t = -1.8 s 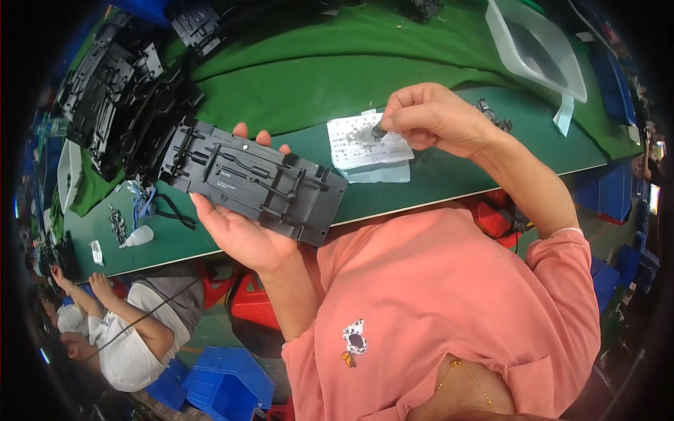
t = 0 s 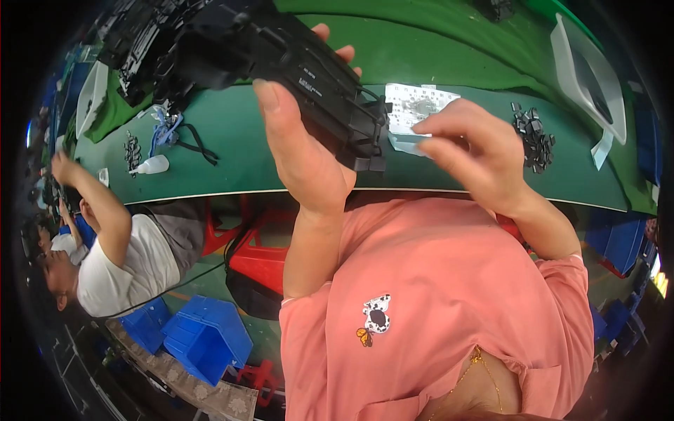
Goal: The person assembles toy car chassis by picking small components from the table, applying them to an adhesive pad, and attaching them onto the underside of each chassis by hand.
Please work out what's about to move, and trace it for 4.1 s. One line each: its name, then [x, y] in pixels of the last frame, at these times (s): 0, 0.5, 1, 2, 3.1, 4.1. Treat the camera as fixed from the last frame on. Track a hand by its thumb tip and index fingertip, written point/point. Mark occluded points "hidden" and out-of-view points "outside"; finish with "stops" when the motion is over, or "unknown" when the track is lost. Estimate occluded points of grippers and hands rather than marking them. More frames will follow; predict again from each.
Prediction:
black toy car chassis: [295, 84] [288, 63] [169, 30] [202, 43] hidden hidden
black toy car chassis: hidden hidden hidden hidden [394, 87] [373, 95]
left hand: [257, 86]/[296, 30] [281, 106]/[294, 19] [112, 56]/[130, 25] [144, 53]/[162, 41] [325, 61]/[400, 40] [302, 84]/[371, 51]
right hand: [423, 150]/[417, 139] [394, 156]/[396, 165] [488, 135]/[479, 147] unknown

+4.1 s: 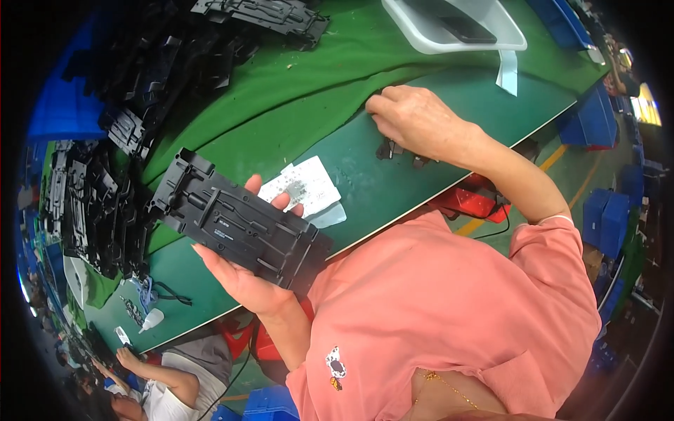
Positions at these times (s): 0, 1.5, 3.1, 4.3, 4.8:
black toy car chassis: [242, 223] [222, 261] [221, 254] [216, 299] [214, 279]
small black plastic component: [372, 109] [297, 190] [300, 245] [306, 246] hidden
left hand: [193, 253]/[220, 187] [191, 292]/[208, 228] [189, 290]/[203, 219] [205, 352]/[216, 241] [189, 321]/[189, 243]
right hand: [385, 118]/[386, 112] [323, 191]/[315, 186] [332, 242]/[311, 241] [317, 246]/[322, 255] [343, 247]/[342, 245]

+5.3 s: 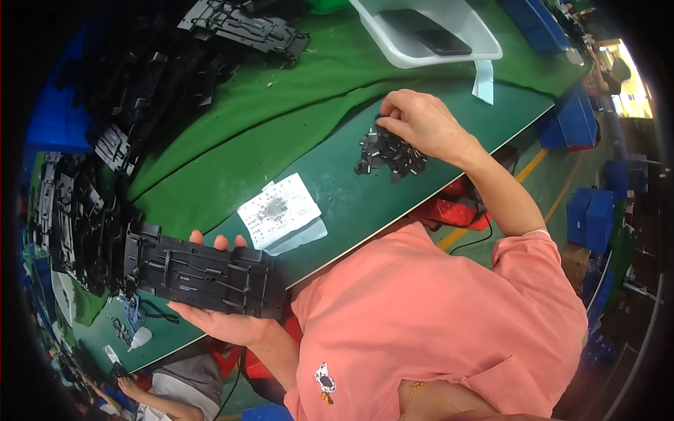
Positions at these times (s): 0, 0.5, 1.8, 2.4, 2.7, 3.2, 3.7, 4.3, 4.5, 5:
black toy car chassis: [205, 274] [204, 277] [200, 289] [201, 287] [201, 286] [201, 278] [197, 256] [206, 248] [204, 248] [182, 259]
small black plastic component: [379, 119] [376, 123] [276, 199] [279, 201] [271, 209] [272, 205] [265, 292] [266, 297] [266, 298] [260, 299]
left hand: [170, 307]/[171, 245] [171, 309]/[172, 246] [177, 321]/[175, 262] [178, 319]/[177, 260] [178, 318]/[176, 259] [171, 306]/[177, 249] [161, 279]/[178, 222] [162, 276]/[190, 219] [161, 279]/[191, 218] [159, 298]/[168, 228]
right hand: [388, 121]/[392, 113] [384, 122]/[382, 110] [282, 196]/[283, 189] [299, 198]/[290, 195] [285, 208]/[279, 204] [273, 198]/[281, 202] [288, 284]/[269, 288] [293, 279]/[265, 294] [293, 281]/[267, 295] [277, 288]/[259, 290]

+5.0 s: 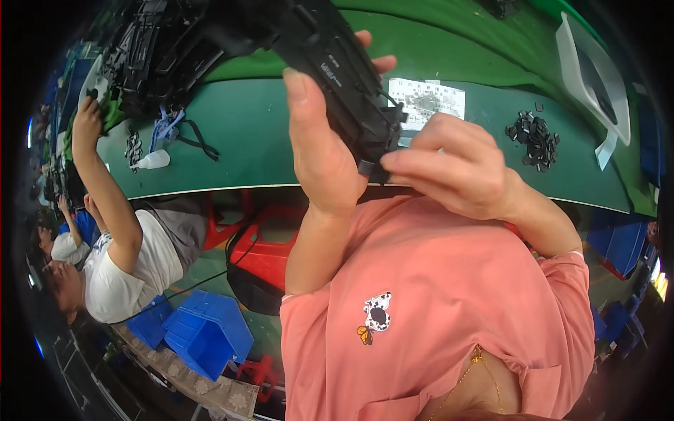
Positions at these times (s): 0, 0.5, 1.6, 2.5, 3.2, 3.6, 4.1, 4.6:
black toy car chassis: [326, 68] [295, 57] [123, 44] [199, 9] [199, 9] hidden hidden hidden
black toy car chassis: hidden hidden outside outside outside [448, 118] [320, 77] [340, 85]
left hand: [276, 79]/[338, 30] [292, 115]/[307, 28] [99, 76]/[119, 38] [121, 43]/[146, 28] [400, 44]/outside [410, 106]/[430, 67] [287, 63]/[320, 19] [311, 75]/[338, 32]
right hand: [406, 172]/[395, 158] [391, 163]/[391, 176] [487, 147]/[488, 148] [507, 27]/[519, 13] [504, 74]/[480, 54] [516, 156]/[453, 155] [552, 148]/[554, 137] [551, 145]/[551, 134]

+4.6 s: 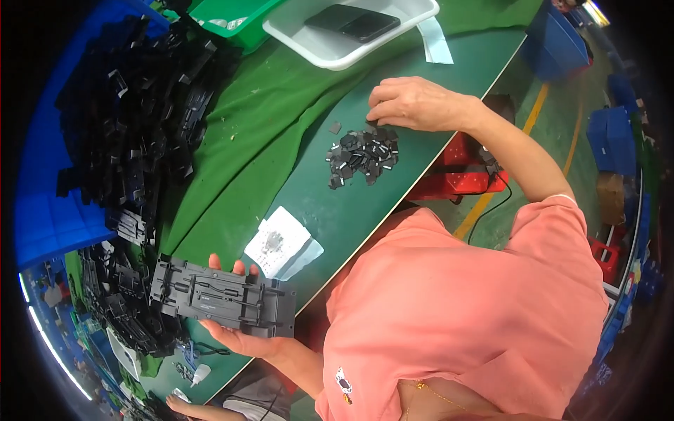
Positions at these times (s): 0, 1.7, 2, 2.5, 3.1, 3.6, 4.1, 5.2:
black toy car chassis: [223, 297] [231, 319] [231, 318] [230, 317] [233, 311] [226, 308] [220, 313] [222, 352]
small black plastic component: [372, 121] [278, 234] [272, 241] [274, 235] [265, 244] [273, 283] [280, 294] [283, 299]
left hand: [203, 323]/[194, 273] [214, 339]/[207, 297] [215, 338]/[207, 297] [214, 337]/[207, 297] [211, 335]/[203, 292] [206, 336]/[199, 288] [206, 348]/[199, 290] [235, 398]/[206, 315]
right hand: [386, 125]/[376, 118] [286, 230]/[278, 228] [279, 234]/[272, 234] [281, 228]/[277, 225] [264, 237]/[271, 239] [285, 278]/[271, 279] [297, 283]/[285, 291] [290, 299]/[302, 303]

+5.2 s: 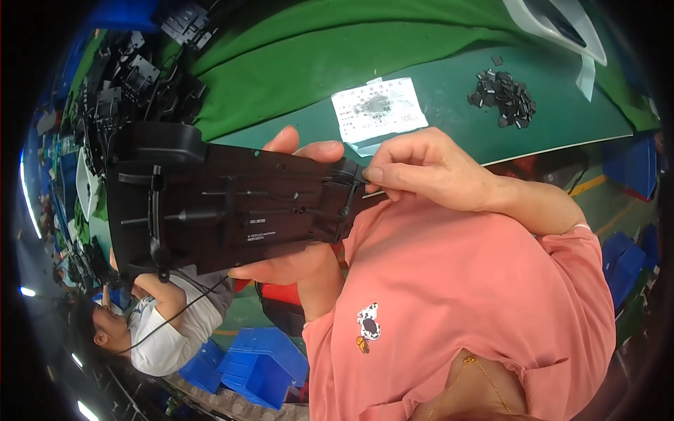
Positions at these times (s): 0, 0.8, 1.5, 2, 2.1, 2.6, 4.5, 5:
black toy car chassis: [237, 205] [261, 158] [263, 157] [266, 164] [264, 171] [261, 171] [268, 157] [274, 138]
small black plastic component: hidden [499, 63] [496, 56] [431, 93] [411, 98] [379, 113] [384, 106] [357, 173]
left hand: [218, 288]/[248, 137] [206, 195]/[229, 115] [211, 186]/[237, 114] [213, 190]/[236, 122] [212, 197]/[231, 131] [212, 202]/[231, 135] [214, 178]/[239, 118] [221, 151]/[259, 97]
right hand: [374, 179]/[379, 193] [510, 73]/[505, 65] [510, 67]/[502, 57] [447, 92]/[437, 86] [427, 101]/[419, 92] [405, 116]/[395, 107] [390, 95]/[397, 103] [385, 172]/[368, 168]

